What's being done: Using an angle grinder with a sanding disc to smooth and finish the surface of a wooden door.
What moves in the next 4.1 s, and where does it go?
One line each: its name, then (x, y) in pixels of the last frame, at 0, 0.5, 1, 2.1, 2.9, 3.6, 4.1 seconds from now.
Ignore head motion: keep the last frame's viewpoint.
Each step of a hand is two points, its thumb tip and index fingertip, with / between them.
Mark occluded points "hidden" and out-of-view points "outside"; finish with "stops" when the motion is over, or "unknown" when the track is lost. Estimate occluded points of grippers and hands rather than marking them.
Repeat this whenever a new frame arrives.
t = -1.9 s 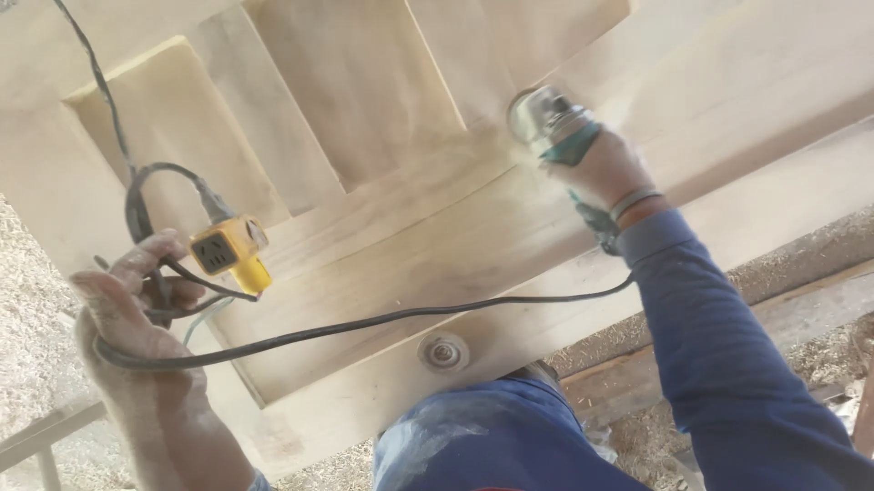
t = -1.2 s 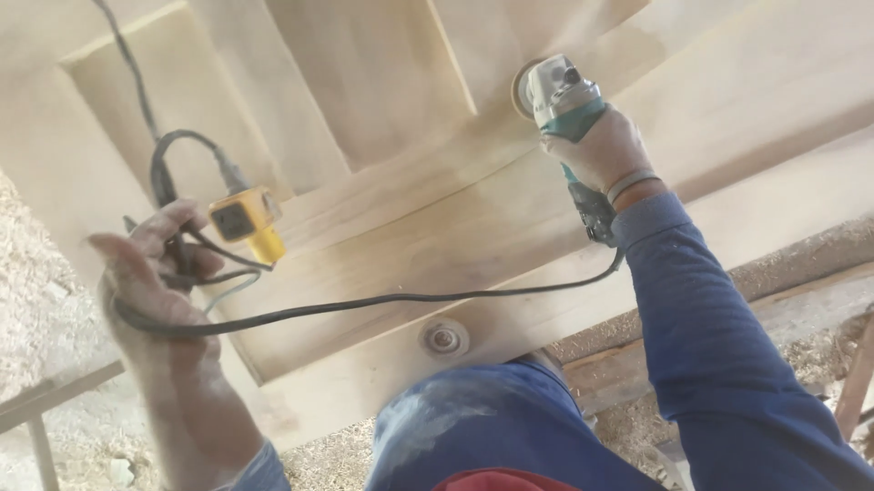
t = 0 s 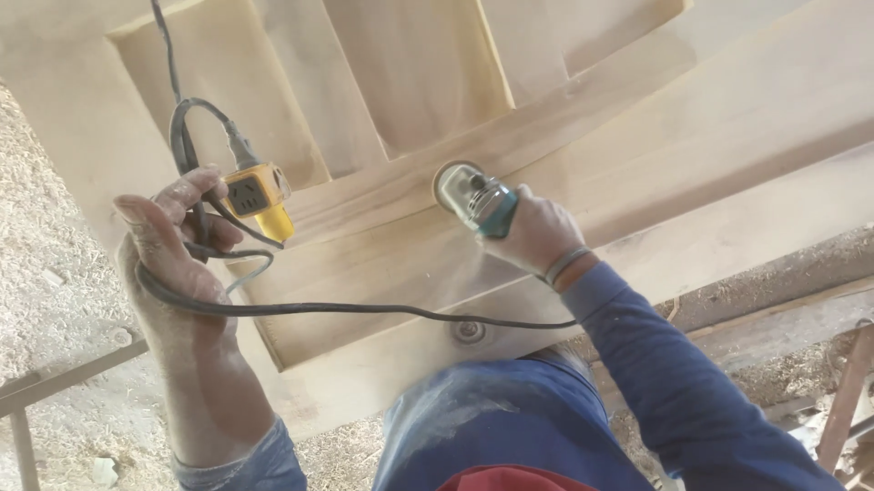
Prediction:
teal angle grinder: (492, 211) (581, 166) (657, 105) (537, 134) (513, 172) (607, 102) (720, 43)
yellow extension socket with plugs: (257, 195) (257, 187) (266, 195) (253, 206) (250, 212) (202, 234) (165, 260)
black power cord: (300, 308) (348, 280) (372, 260) (320, 289) (325, 293) (343, 259) (394, 247)
left hand: (117, 214)/(214, 185) (159, 193)/(221, 181) (177, 191)/(225, 191) (143, 226)/(221, 199) (151, 227)/(219, 204) (161, 218)/(197, 231) (240, 234)/(210, 253)
right hand: (482, 238)/(513, 210) (563, 193)/(596, 169) (629, 121)/(654, 112) (512, 157)/(544, 134) (496, 199)/(525, 172) (578, 132)/(607, 110) (679, 60)/(706, 53)

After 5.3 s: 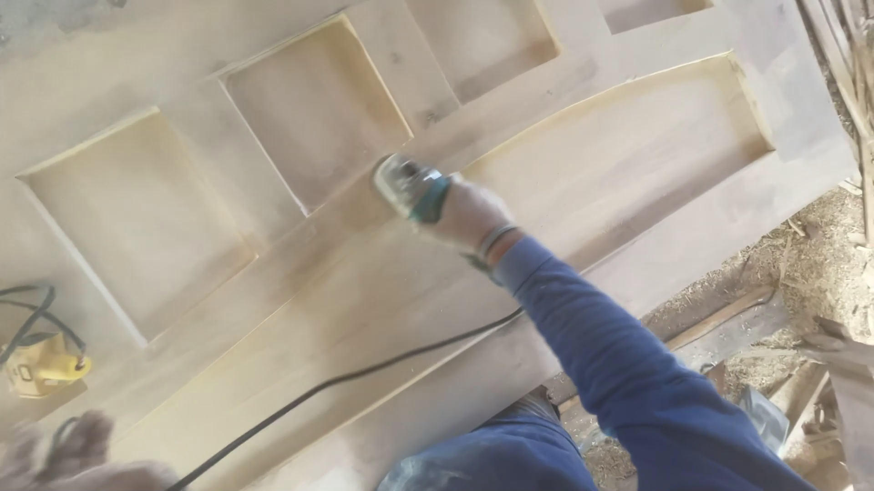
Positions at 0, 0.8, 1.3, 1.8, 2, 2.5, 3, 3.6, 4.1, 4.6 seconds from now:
teal angle grinder: (430, 199) (696, 95) (705, 99) (715, 92) (672, 94) (694, 126) (778, 117) (658, 121) (529, 161) (721, 120)
black power cord: (321, 386) (430, 284) (460, 259) (496, 228) (488, 225) (465, 260) (480, 251) (440, 247) (393, 269) (449, 265)
left hand: (98, 407)/(104, 391) (297, 208)/(279, 203) unknown
right hand: (422, 222)/(447, 196) (671, 106)/(689, 107) (685, 95)/(696, 110) (692, 100)/(703, 103) (649, 108)/(662, 109) (673, 144)/(690, 138) (761, 112)/(769, 125) (637, 135)/(652, 131) (526, 178)/(552, 157) (694, 129)/(704, 126)

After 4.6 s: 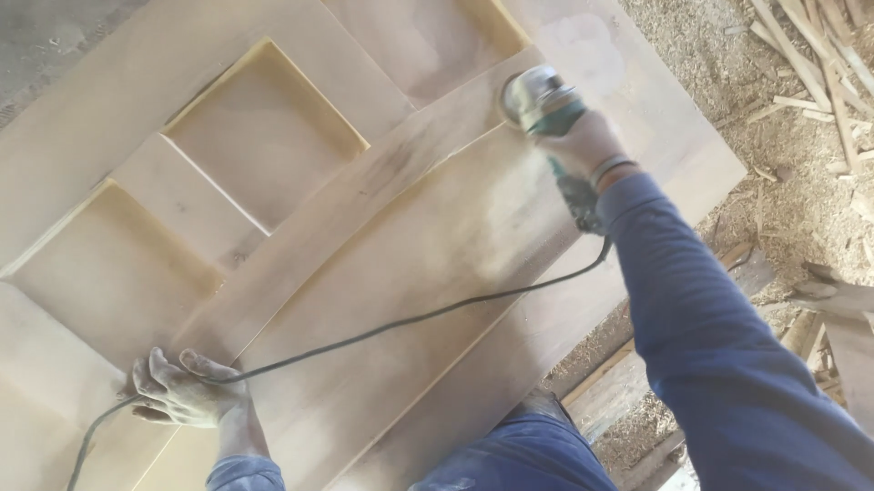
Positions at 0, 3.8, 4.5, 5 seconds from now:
teal angle grinder: (560, 125) (509, 146) (437, 216) (485, 271)
black power cord: (362, 337) hidden hidden outside
right hand: (537, 142)/(550, 133) (547, 125)/(504, 122) (473, 184)/(428, 194) (495, 241)/(471, 260)

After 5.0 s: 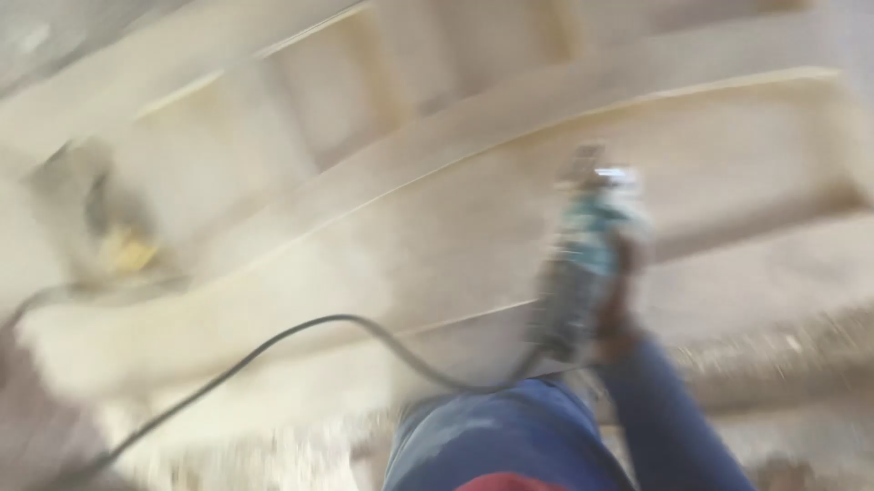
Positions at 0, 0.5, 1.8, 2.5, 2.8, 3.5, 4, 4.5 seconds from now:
teal angle grinder: (587, 252) (569, 266) (404, 311) (393, 328) (325, 356) (304, 365) (389, 318) (380, 332)
black power cord: (294, 330) outside (305, 324) outside outside outside outside outside
left hand: (31, 423)/(16, 353) outside (370, 383)/(342, 351) outside outside outside outside outside
right hand: (616, 228)/(578, 234) (551, 261)/(555, 248) (388, 330)/(414, 296) (376, 350)/(404, 314) (312, 375)/(339, 339) (301, 392)/(323, 354) (383, 346)/(400, 308) (362, 357)/(384, 322)

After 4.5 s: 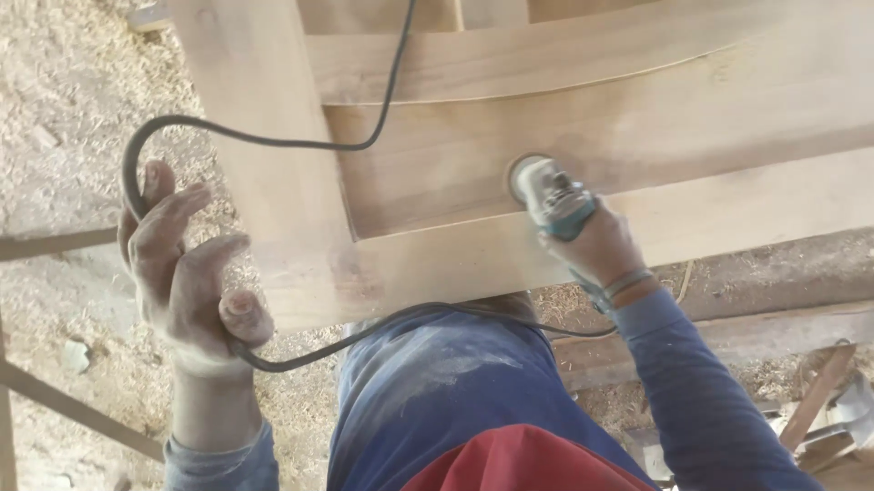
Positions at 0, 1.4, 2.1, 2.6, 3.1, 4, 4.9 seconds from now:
teal angle grinder: (567, 215) (654, 219) (664, 211) (545, 223) (684, 196) (435, 231) (682, 204)
black power cord: (135, 202) (349, 112) (383, 105) (428, 345) (249, 150) outside (128, 98)
left hand: (225, 297)/(239, 242) (430, 241)/(401, 193) (465, 238)/(426, 184) (385, 252)/(375, 200) (353, 275)/(334, 215) (75, 228)/(117, 178) (236, 181)/(228, 158)
right hand: (542, 234)/(568, 207) (644, 241)/(672, 217) (655, 237)/(682, 208) (551, 252)/(572, 209) (649, 220)/(677, 194) (431, 253)/(464, 230) (650, 205)/(667, 203)

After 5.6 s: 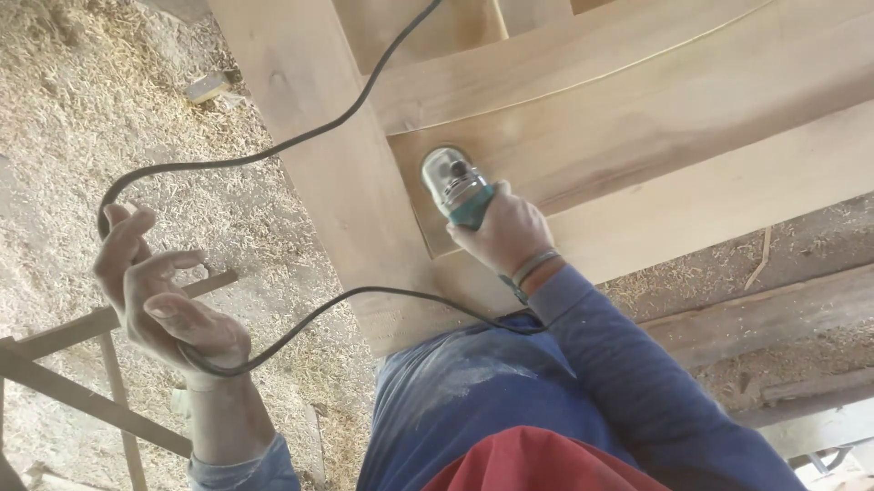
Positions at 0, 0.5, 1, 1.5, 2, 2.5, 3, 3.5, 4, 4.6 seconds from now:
teal angle grinder: (468, 205) (471, 232) (597, 193) (735, 146) (518, 194) (658, 165) (506, 192) (486, 204) (668, 141) (468, 190)
black power cord: (105, 225) (112, 233) (187, 233) (249, 203) (270, 202) (266, 209) (266, 220) (267, 231) stops
left hand: (141, 297)/(197, 252) (146, 293)/(200, 256) (269, 266)/(275, 252) (352, 219)/(338, 195) (361, 212)/(337, 180) (358, 221)/(337, 188) (354, 225)/(332, 196) (349, 231)/(328, 203) stops
right hand: (453, 227)/(493, 205) (457, 253)/(495, 225) (570, 215)/(609, 191) (702, 146)/(719, 147) (510, 211)/(546, 187) (627, 188)/(650, 166) (489, 215)/(526, 190) (477, 228)/(511, 197) (637, 152)/(660, 144) (456, 216)/(488, 187)

